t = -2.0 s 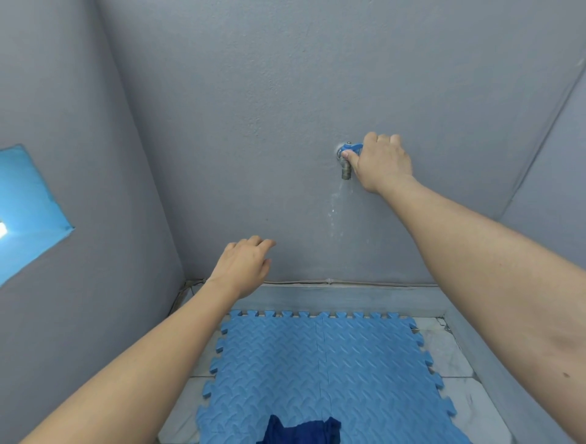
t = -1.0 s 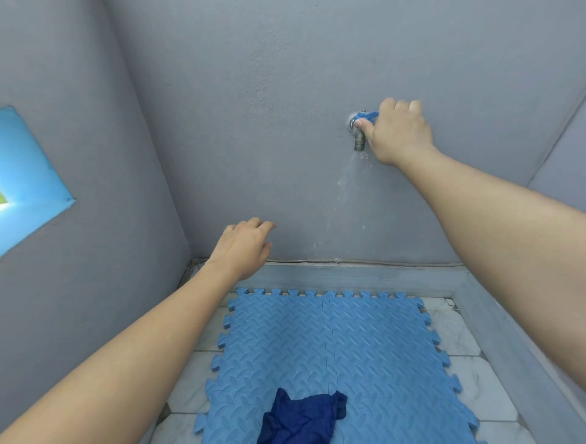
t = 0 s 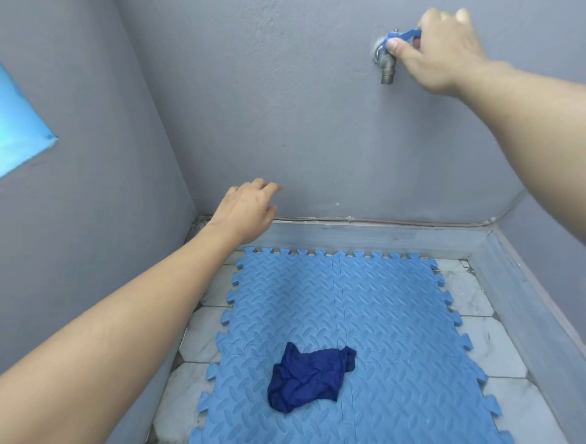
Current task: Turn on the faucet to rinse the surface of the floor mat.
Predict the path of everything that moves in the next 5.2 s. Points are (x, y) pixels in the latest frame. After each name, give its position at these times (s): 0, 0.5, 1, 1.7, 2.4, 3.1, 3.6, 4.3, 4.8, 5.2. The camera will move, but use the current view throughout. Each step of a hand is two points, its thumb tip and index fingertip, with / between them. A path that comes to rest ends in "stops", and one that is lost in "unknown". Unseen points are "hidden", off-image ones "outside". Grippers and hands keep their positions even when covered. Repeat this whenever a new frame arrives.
dark blue cloth: (309, 376) (309, 376) (315, 340) (379, 272) (410, 289) (319, 322) (234, 343) (242, 389) (285, 436) (341, 428)
left hand: (272, 201)/(277, 182) (277, 226)/(282, 208) (304, 362)/(302, 335) (378, 302)/(392, 284) (431, 314)/(432, 298) (330, 350)/(335, 330) (244, 356)/(244, 336) (253, 404)/(254, 378) outside outside
right hand: (391, 39)/(420, 54) (405, 68)/(431, 33) (401, 360)/(412, 336) (404, 360)/(414, 338) (405, 361)/(414, 340) (406, 360)/(415, 340) (406, 360)/(418, 346) (426, 443)/(437, 415) outside/(449, 422) outside/(503, 442)

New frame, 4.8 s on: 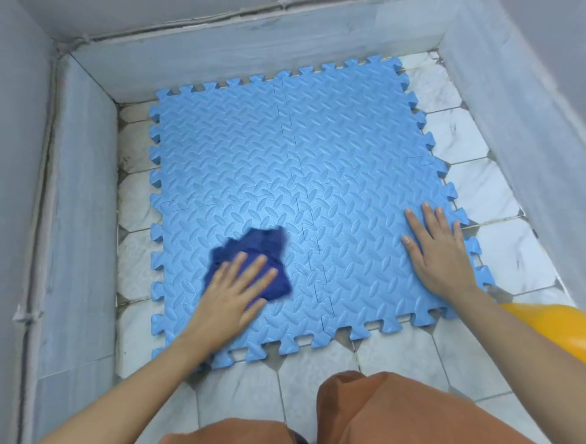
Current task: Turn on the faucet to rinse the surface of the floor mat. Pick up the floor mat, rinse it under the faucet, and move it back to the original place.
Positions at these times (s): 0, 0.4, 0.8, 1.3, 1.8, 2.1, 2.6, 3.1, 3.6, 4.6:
blue foam floor mat: (304, 194) (304, 194) (304, 194) (304, 194) (304, 194) (304, 194) (304, 194) (304, 194) (304, 194) (299, 166)
dark blue cloth: (252, 261) (302, 243) (364, 160) (388, 207) (394, 222) (396, 231) (406, 285) (483, 361) (478, 418) hidden
left hand: (263, 297)/(269, 267) (329, 281)/(337, 261) (386, 186)/(388, 163) (395, 242)/(413, 226) (410, 262)/(422, 245) (405, 268)/(415, 243) (407, 325)/(438, 316) (487, 371)/(506, 356) (367, 217)/(376, 208) (126, 122)/(124, 148)
right hand: (409, 236)/(412, 210) (461, 237)/(460, 212) (460, 250)/(461, 214) (463, 255)/(466, 219) (470, 245)/(463, 217) (481, 246)/(466, 228) (490, 263)/(465, 235) (538, 288)/(546, 252) (468, 244)/(488, 220) (448, 103)/(458, 129)

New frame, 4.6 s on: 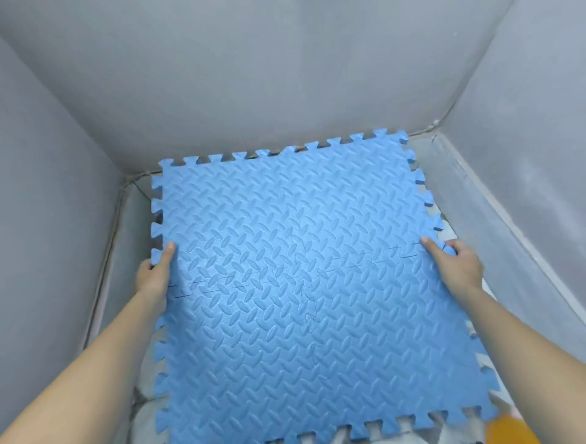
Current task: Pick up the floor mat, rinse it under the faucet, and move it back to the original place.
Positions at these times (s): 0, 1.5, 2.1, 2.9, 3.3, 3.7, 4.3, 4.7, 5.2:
blue foam floor mat: (307, 279) (298, 176) (300, 177) (297, 177) (326, 181) (342, 177) (302, 173) (312, 181) (308, 175)
left hand: (173, 242)/(165, 258) (145, 114)/(132, 122) (145, 110)/(127, 118) (148, 112)/(136, 114) (185, 106)/(160, 108) (201, 90)/(175, 92) (139, 109)/(114, 113) (152, 112)/(127, 117) (172, 104)/(136, 111)
right hand: (423, 235)/(435, 251) (397, 8)/outside outside outside outside outside (268, 92)/(284, 52) (278, 246)/(263, 223) (329, 168)/(339, 134)

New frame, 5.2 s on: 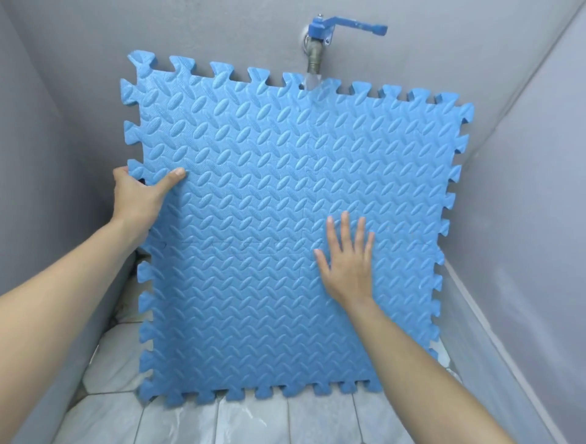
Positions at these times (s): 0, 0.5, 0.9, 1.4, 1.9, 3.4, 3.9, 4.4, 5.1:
blue foam floor mat: (298, 247) (290, 250) (297, 251) (297, 252) (286, 265) (287, 159) hidden hidden hidden
left hand: (181, 167)/(146, 165) (167, 166)/(129, 165) (170, 164)/(129, 164) (173, 167)/(134, 167) (171, 194)/(135, 176) unknown
right hand: (319, 247)/(332, 217) (404, 122)/(429, 90) (340, 46)/(355, 19) (329, 43)/(357, 9) (409, 229)/(424, 230) outside unknown

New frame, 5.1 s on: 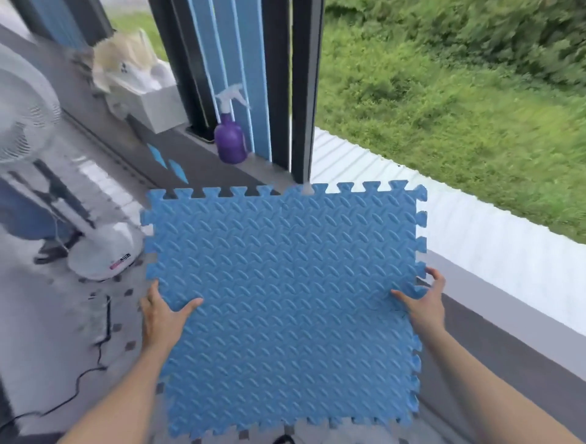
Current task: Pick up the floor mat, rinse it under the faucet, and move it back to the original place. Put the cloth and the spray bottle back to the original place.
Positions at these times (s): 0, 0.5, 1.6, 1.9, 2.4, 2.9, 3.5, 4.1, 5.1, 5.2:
blue foam floor mat: (288, 307) (195, 321) (218, 366) (225, 361) stops
left hand: (202, 298)/(156, 282) (120, 358)/(70, 368) (174, 397)/(146, 398) (185, 385)/(169, 383) (214, 308)/(212, 304) (341, 306)/(338, 303) outside outside outside outside
right hand: (391, 290)/(424, 272) (264, 277)/(279, 253) (246, 331)/(247, 309) (249, 330)/(254, 314) (288, 315)/(300, 309) (453, 431)/(479, 438) outside outside outside outside

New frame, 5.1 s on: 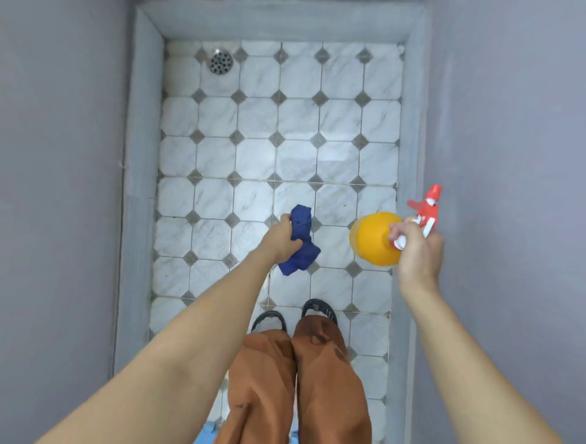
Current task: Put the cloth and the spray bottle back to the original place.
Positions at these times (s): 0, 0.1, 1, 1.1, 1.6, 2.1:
dark blue cloth: (300, 243) (300, 217) hidden hidden hidden hidden
orange spray bottle: (385, 237) (401, 218) hidden hidden hidden hidden
left hand: (295, 240)/(291, 229) (291, 217)/(289, 211) unknown
right hand: (398, 226)/(397, 216) (433, 199)/(430, 192) unknown

